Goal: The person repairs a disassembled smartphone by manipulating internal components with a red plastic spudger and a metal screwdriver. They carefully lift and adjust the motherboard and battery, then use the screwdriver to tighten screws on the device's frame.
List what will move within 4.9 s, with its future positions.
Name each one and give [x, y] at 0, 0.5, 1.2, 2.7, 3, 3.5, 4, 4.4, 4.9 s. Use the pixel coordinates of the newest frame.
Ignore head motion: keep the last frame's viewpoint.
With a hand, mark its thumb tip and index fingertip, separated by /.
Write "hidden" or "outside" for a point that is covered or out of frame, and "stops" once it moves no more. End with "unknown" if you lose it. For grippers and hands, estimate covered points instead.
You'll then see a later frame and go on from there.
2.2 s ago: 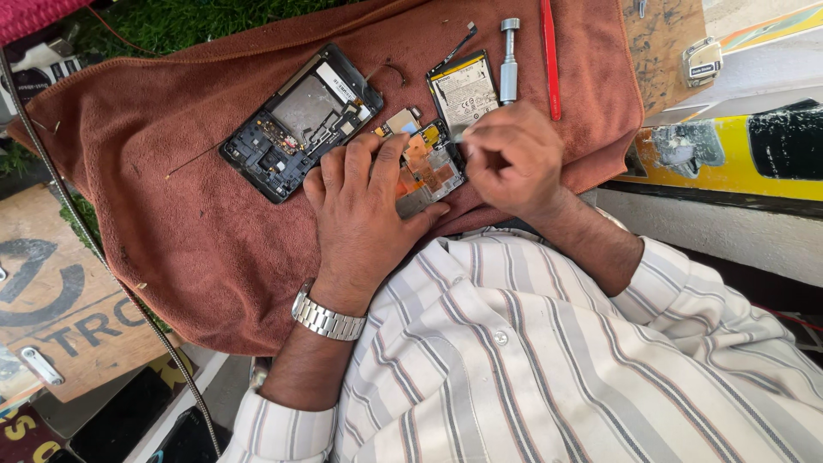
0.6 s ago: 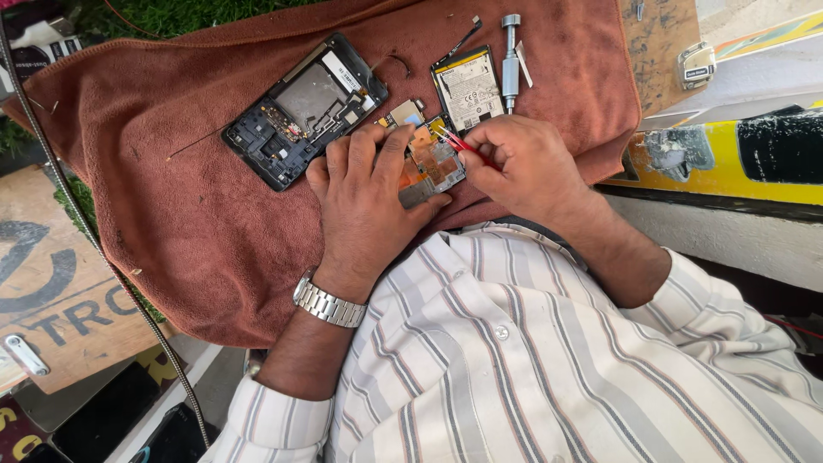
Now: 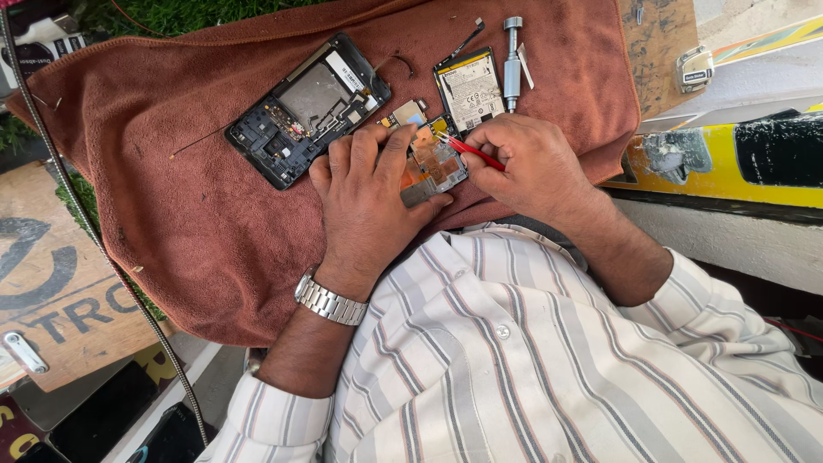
red tweezers: [478, 156] [479, 155] [475, 155] [468, 149] [468, 145] [469, 145] [462, 138] stops
left hand: [447, 207]/[410, 129] [447, 205]/[411, 131] [448, 203]/[411, 129] [445, 202]/[411, 127] [446, 201]/[410, 128] [447, 202]/[409, 128] [447, 201]/[407, 128] [431, 159]/[410, 114] [427, 122]/[421, 116]
right hand: [466, 162]/[475, 149] [458, 159]/[472, 150] [461, 157]/[471, 150] [459, 149]/[464, 139] [456, 143]/[462, 136] stops

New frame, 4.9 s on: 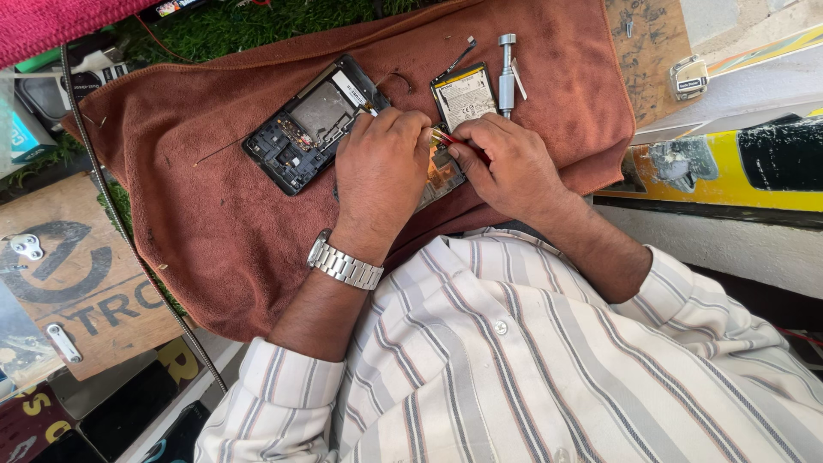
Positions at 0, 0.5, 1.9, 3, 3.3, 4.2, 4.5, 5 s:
red tweezers: [455, 140] [456, 140] [459, 120] [453, 119] [451, 119] [457, 119] [503, 109] [515, 112]
left hand: [428, 132]/[422, 126] [424, 129]/[421, 121] [426, 137]/[421, 123] [424, 140]/[422, 126] [424, 143]/[424, 129] [421, 140]/[421, 125] [416, 159]/[411, 116] [431, 212]/[412, 144]
right hand: [454, 150]/[458, 140] [455, 150]/[458, 141] [467, 124]/[454, 117] [468, 119]/[452, 117] [472, 113]/[449, 114] [465, 123]/[456, 115] [504, 115]/[499, 102] [513, 119]/[518, 101]

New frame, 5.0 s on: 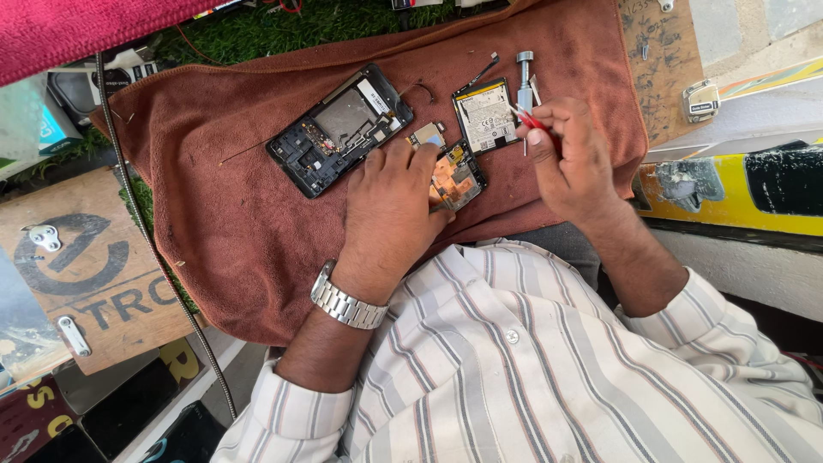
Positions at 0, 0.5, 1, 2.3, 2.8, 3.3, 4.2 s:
phone display frame with copper foil: [444, 184] [434, 168] [479, 116] [455, 141] [405, 154] [424, 170] [426, 189]
red tweezers: [534, 123] [522, 156] hidden [497, 160] [588, 77] [557, 101] [557, 101]
small thin metal blade: [535, 91] [535, 91] [535, 91] [535, 91] [535, 91] [538, 80] [432, 235]
left hand: [447, 217]/[432, 150] [444, 151]/[426, 136] [453, 173]/[407, 146] [426, 106]/[392, 44] [313, 80]/[386, 56] [339, 86]/[416, 54] [365, 120]/[405, 87]
right hand: [531, 130]/[537, 113] [488, 177]/[491, 135] [484, 194]/[464, 133] [472, 215]/[461, 134] [574, 99]/[590, 54] [548, 86]/[549, 79] [473, 216]/[470, 214]

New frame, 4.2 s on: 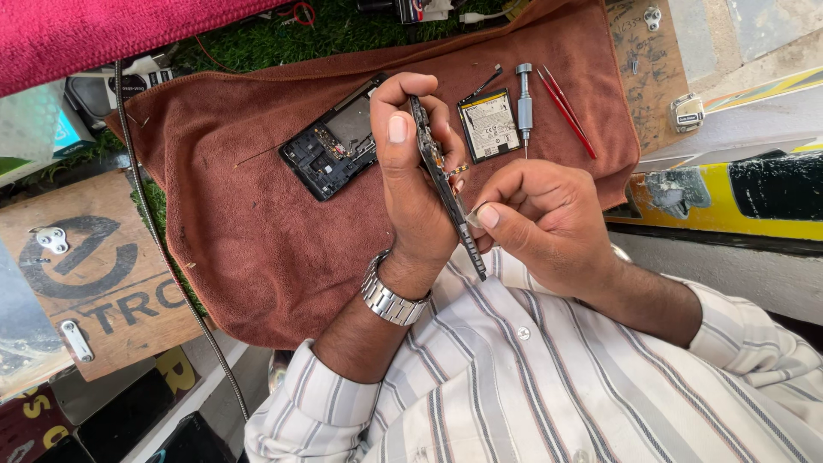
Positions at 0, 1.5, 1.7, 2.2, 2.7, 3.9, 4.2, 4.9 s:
phone display frame with copper foil: [447, 188] [465, 188] [467, 190] [464, 193] [469, 192] [524, 158] stops
small thin metal blade: [472, 219] [481, 219] [480, 222] [480, 221] [487, 216] [545, 166] [553, 164] [553, 164]
left hand: [396, 120]/[429, 92] [431, 109]/[449, 92] [434, 110]/[460, 92] [430, 106]/[462, 90] [437, 109]/[466, 101] [532, 193]/[514, 56] [543, 187]/[516, 61] [547, 195]/[533, 72]
right hand: [490, 216]/[485, 215] [497, 221]/[500, 225] [493, 218]/[491, 224] [498, 223]/[490, 223] [496, 223]/[496, 215] [555, 170]/[544, 174] [549, 174]/[544, 173] [558, 164]/[542, 175]

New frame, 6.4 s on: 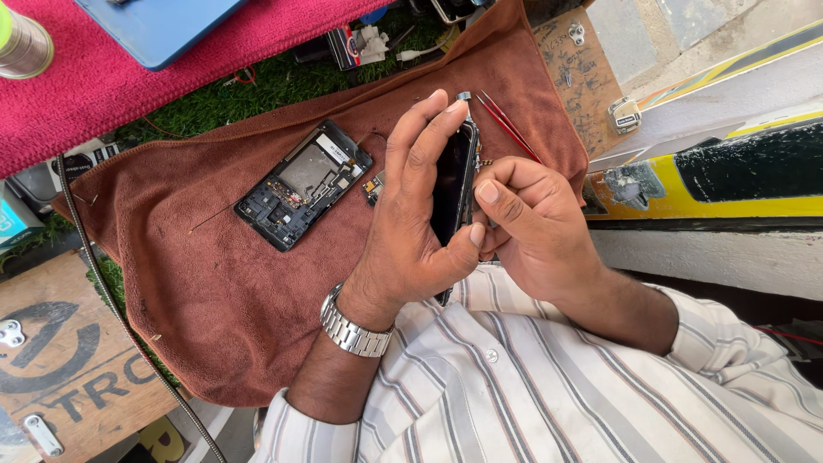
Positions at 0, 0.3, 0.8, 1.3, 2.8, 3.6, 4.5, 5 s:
phone display frame with copper foil: [453, 202] [453, 204] [452, 205] [450, 204] [313, 187] [404, 215] [439, 230] [416, 211]
small thin metal blade: [476, 193] [478, 189] [478, 190] [480, 185] [479, 178] [487, 142] [521, 169] [517, 176]
left hand: [479, 231]/[450, 119] [484, 234]/[449, 121] [484, 230]/[448, 117] [485, 231]/[447, 120] [335, 184]/[266, 84] [367, 209]/[392, 99] [393, 195]/[458, 133] [349, 167]/[418, 110]
right hand: [497, 187]/[483, 196] [500, 187]/[488, 198] [488, 199]/[480, 194] [491, 191]/[483, 185] [458, 178]/[459, 171] [493, 147]/[511, 110] [538, 173]/[561, 138] [529, 182]/[550, 163]

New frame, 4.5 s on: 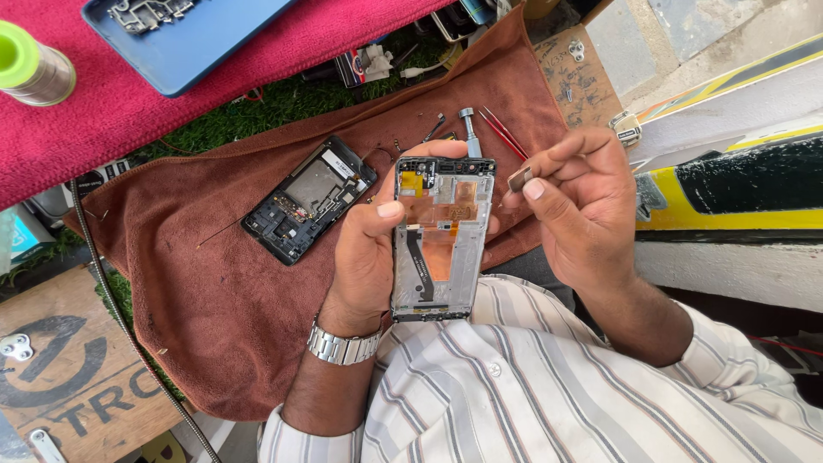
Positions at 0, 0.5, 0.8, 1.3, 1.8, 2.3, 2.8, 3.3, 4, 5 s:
phone display frame with copper foil: [440, 238] [418, 220] [440, 236] [438, 238] [441, 239] [445, 247] [450, 254] stops
small thin metal blade: [519, 180] [516, 186] [513, 188] [502, 202] [499, 205] [485, 209] [478, 193] stops
left hand: [396, 204]/[458, 145] [353, 177]/[419, 124] [376, 183]/[456, 152] [381, 185]/[458, 157] [391, 193]/[462, 153] [413, 204]/[482, 172] [429, 213]/[498, 166] [434, 204]/[499, 169] [417, 193]/[499, 170] [417, 191]/[500, 178]
right hand: [536, 184]/[558, 150] [527, 192]/[547, 174] [523, 195]/[534, 168] [512, 209]/[520, 194] [507, 208]/[508, 198] [487, 209]/[499, 196] [486, 194]/[489, 178] [485, 195]/[487, 186] [484, 194]/[482, 190] [481, 190]/[487, 182]

